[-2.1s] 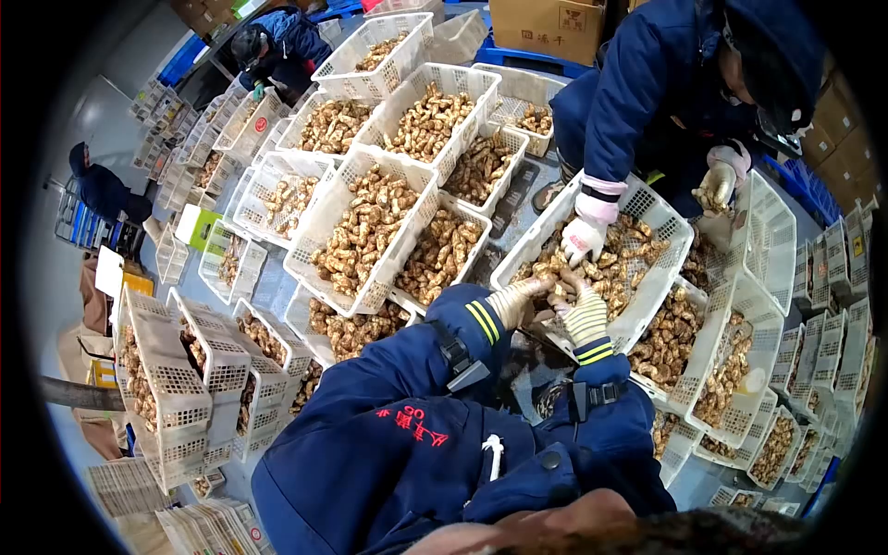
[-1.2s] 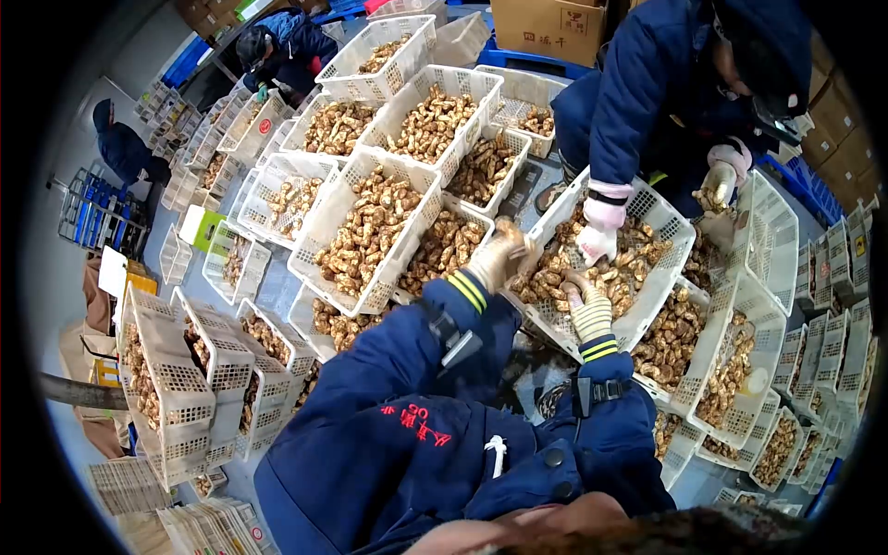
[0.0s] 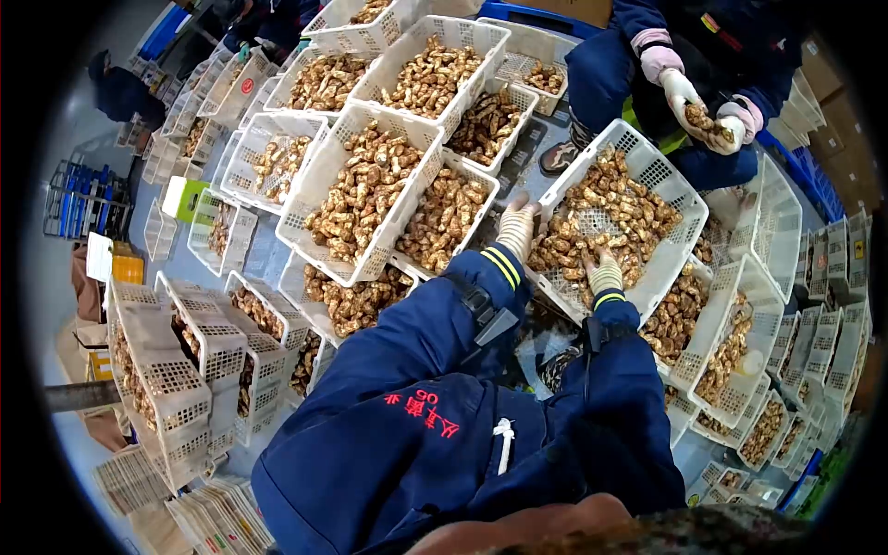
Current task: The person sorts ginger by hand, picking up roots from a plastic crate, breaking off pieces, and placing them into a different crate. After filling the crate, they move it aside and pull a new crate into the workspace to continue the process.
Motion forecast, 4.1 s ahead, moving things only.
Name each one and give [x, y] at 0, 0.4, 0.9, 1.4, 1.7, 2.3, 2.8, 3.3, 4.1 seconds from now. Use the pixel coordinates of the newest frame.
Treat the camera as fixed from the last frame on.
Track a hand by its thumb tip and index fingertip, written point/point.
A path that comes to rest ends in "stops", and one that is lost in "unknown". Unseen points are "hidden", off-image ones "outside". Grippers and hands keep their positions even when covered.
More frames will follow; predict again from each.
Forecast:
bunch of brown ginger-like pieces: [534, 219] [547, 223] [587, 248] [575, 246] [577, 238] [556, 229] [558, 219] [535, 210] [526, 191]
left hand: [538, 206]/[530, 196] [557, 214]/[553, 205] [585, 247]/[588, 242] [578, 221]/[582, 221] [574, 220]/[577, 213] [559, 220]/[558, 213] [564, 194]/[565, 198] [525, 178]/[539, 188] [542, 185]/[533, 182]
right hand: [588, 260]/[596, 247] [587, 253]/[588, 238] [609, 256]/[620, 235] [637, 245]/[629, 236] [598, 260]/[595, 242] [612, 244]/[593, 254] [594, 254]/[611, 234] [595, 256]/[600, 250] [580, 238]/[587, 221]

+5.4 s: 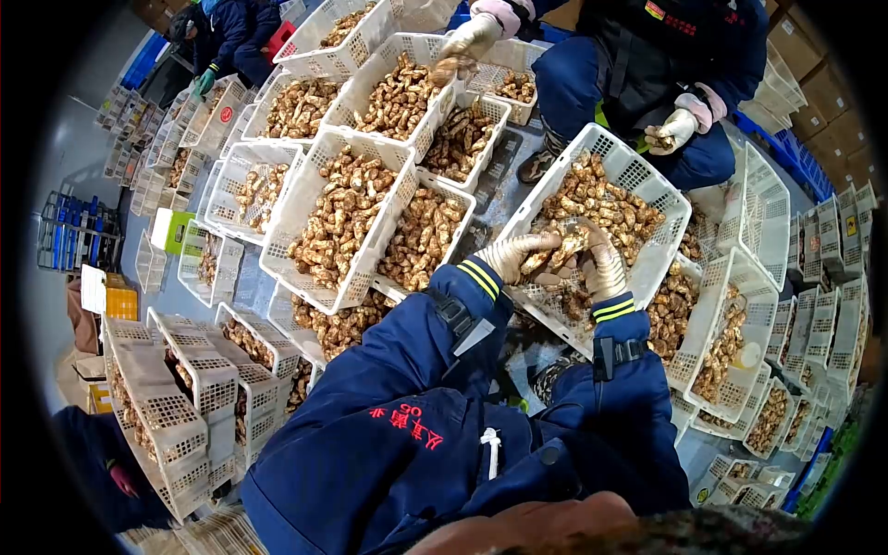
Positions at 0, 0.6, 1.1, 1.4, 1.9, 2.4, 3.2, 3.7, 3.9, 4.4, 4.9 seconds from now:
bunch of brown ginger-like pieces: [552, 253] [558, 246] [554, 244] [551, 244] [552, 239] [558, 236] [549, 249] [513, 215] [492, 211] [488, 208] [504, 213]
left hand: [554, 234]/[570, 244] [561, 256]/[572, 240] [558, 248]/[569, 237] [555, 243]/[562, 232] [557, 249]/[561, 228] [557, 251]/[557, 223] [550, 224]/[568, 227] [506, 197]/[516, 200] [494, 197]/[498, 198] [488, 191]/[492, 196] [510, 202]/[511, 199]
right hand: [598, 235]/[581, 221] [599, 235]/[586, 214] [589, 233]/[597, 224] [588, 233]/[593, 226] [576, 241]/[594, 222] [580, 241]/[589, 216] [590, 238]/[582, 219] [583, 242]/[580, 234] [563, 262]/[567, 256] [522, 252]/[527, 245] [560, 262]/[567, 243]

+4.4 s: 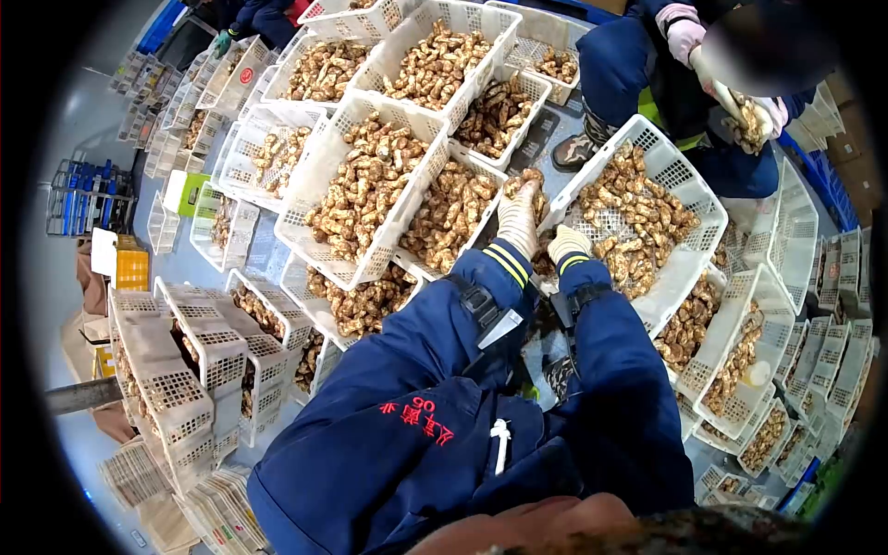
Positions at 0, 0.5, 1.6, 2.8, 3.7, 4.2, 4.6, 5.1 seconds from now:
bunch of brown ginger-like pieces: [529, 194] [545, 202] [569, 216] [573, 215] [577, 214] [581, 218] [578, 214] [544, 202]
long pale ginger-like piece: hidden [588, 250] [595, 249] [606, 233] [594, 238] [600, 243] [611, 239] [762, 313]
left hand: [531, 177]/[532, 181] [553, 191]/[553, 187] [583, 218]/[582, 211] [589, 214]/[595, 204] [595, 225]/[597, 213] [601, 234]/[599, 204] [586, 211]/[597, 212] [554, 194]/[556, 191]
right hand: [555, 241]/[560, 234] [596, 258]/[603, 238] [617, 252]/[607, 244] [611, 252]/[609, 238] [605, 260]/[612, 243] [575, 263]/[617, 232] [620, 253]/[600, 242] [769, 313]/[765, 303]

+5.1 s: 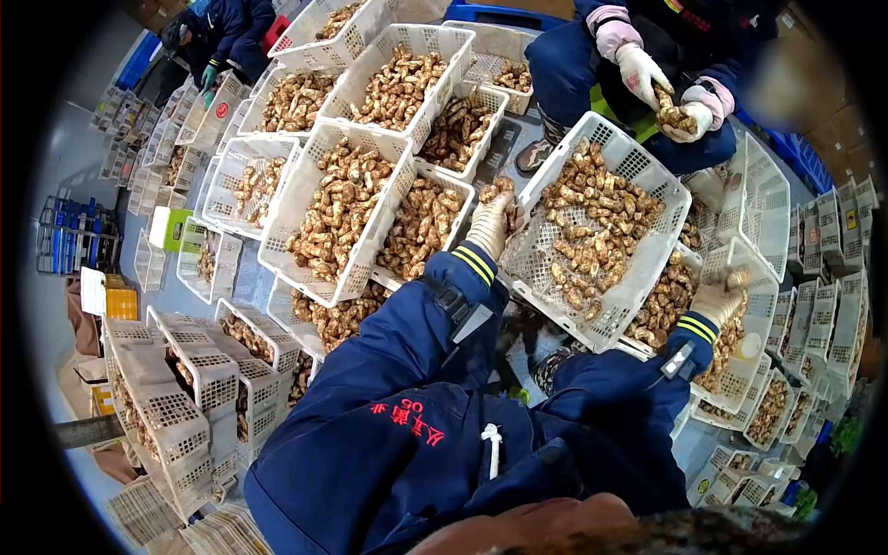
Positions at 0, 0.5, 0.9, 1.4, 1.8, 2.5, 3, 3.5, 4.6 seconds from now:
bunch of brown ginger-like pieces: [501, 203] [509, 203] [511, 204] [511, 203] [512, 204] [511, 205] [511, 206] [511, 205] [531, 209]
left hand: [510, 193]/[512, 191] [518, 193]/[518, 196] [520, 194]/[521, 196] [520, 197]/[521, 199] [520, 197]/[522, 199] [518, 199]/[519, 201] [520, 198]/[520, 198] [520, 198]/[521, 196] [533, 194]/[548, 197]
right hand: [743, 277]/[737, 269] [666, 237]/[667, 229] [614, 250]/[614, 243] [573, 274]/[573, 261] [597, 258]/[614, 242] [623, 240]/[621, 248] [631, 243]/[625, 246] [602, 257]/[618, 255] [558, 226]/[569, 198]

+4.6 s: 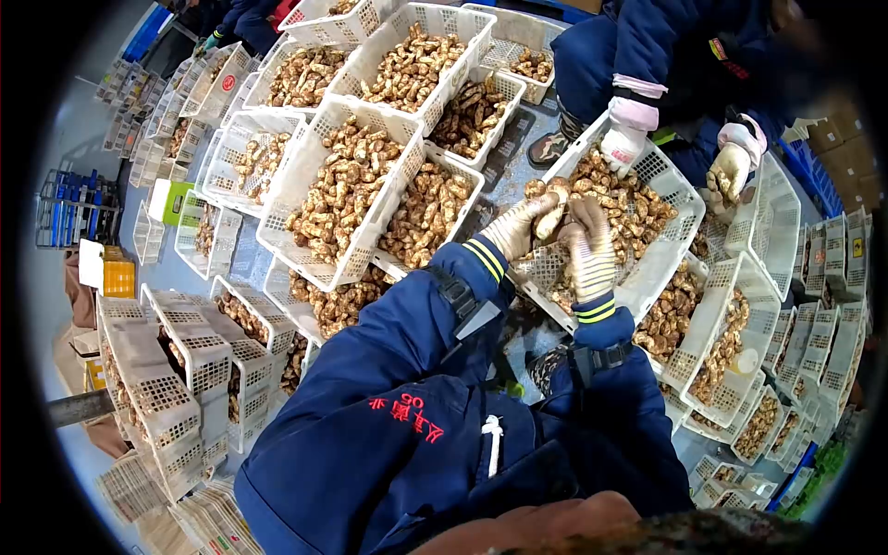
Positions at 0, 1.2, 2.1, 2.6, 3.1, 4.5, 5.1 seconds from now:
bunch of brown ginger-like pieces: [547, 207] [528, 183] [349, 323] hidden hidden hidden hidden
handful of stubby ginger-like pieces: hidden hidden hidden [609, 251] [556, 224] [539, 212] [555, 230]
left hand: [550, 192]/[564, 196] [502, 160]/[543, 167] [332, 320]/[357, 322] [512, 219]/[531, 219] [562, 202]/[573, 210] [558, 205]/[560, 207] [567, 214]/[572, 210]
right hand: [574, 228]/[587, 200] [520, 238]/[530, 224] [618, 259]/[608, 237] [611, 254]/[606, 247] [601, 261]/[604, 258] [572, 284]/[584, 279] [611, 240]/[609, 242]

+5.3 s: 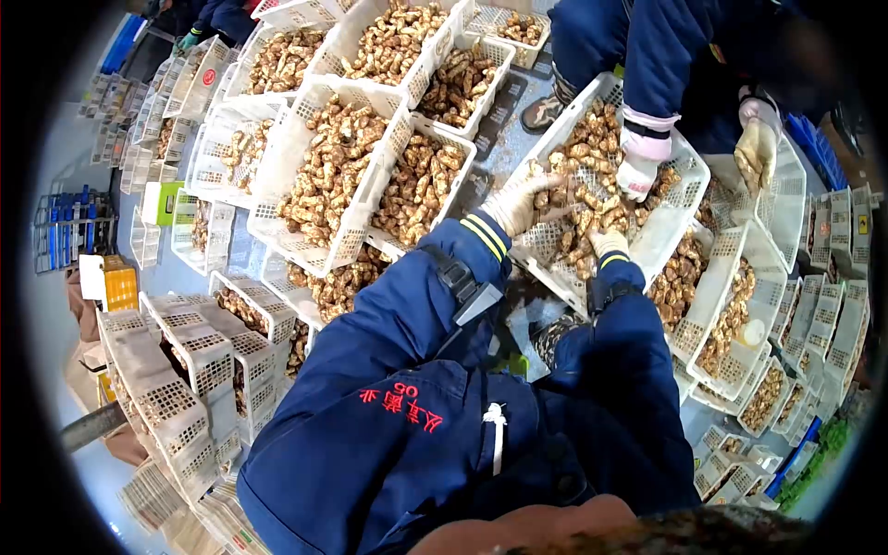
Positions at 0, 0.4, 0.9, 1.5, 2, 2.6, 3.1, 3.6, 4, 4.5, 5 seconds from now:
handful of stubby ginger-like pieces: [547, 191] [557, 183] [544, 177] [534, 170] [542, 177] [524, 166] [365, 146] hidden hidden hidden hidden
small brown ginger-like piece: hidden hidden hidden hidden hidden hidden hidden [618, 224] [613, 216] [597, 190] [613, 213]
left hand: [560, 177]/[562, 168] [553, 159]/[564, 160] [516, 146]/[563, 160] [504, 143]/[548, 152] [510, 141]/[562, 153] [488, 136]/[542, 142] [347, 143]/[397, 129] [529, 144]/[539, 149] [558, 169]/[563, 173] [566, 190]/[561, 177] [597, 221]/[602, 200]
right hand: [589, 229]/[603, 233] [589, 204]/[605, 205] [603, 172]/[606, 165] [581, 196]/[589, 187] [570, 187]/[578, 173] [625, 182]/[617, 168] [664, 193]/[658, 180] [642, 199]/[644, 195] [620, 208]/[624, 200] [611, 191]/[616, 180] [633, 217]/[627, 204]

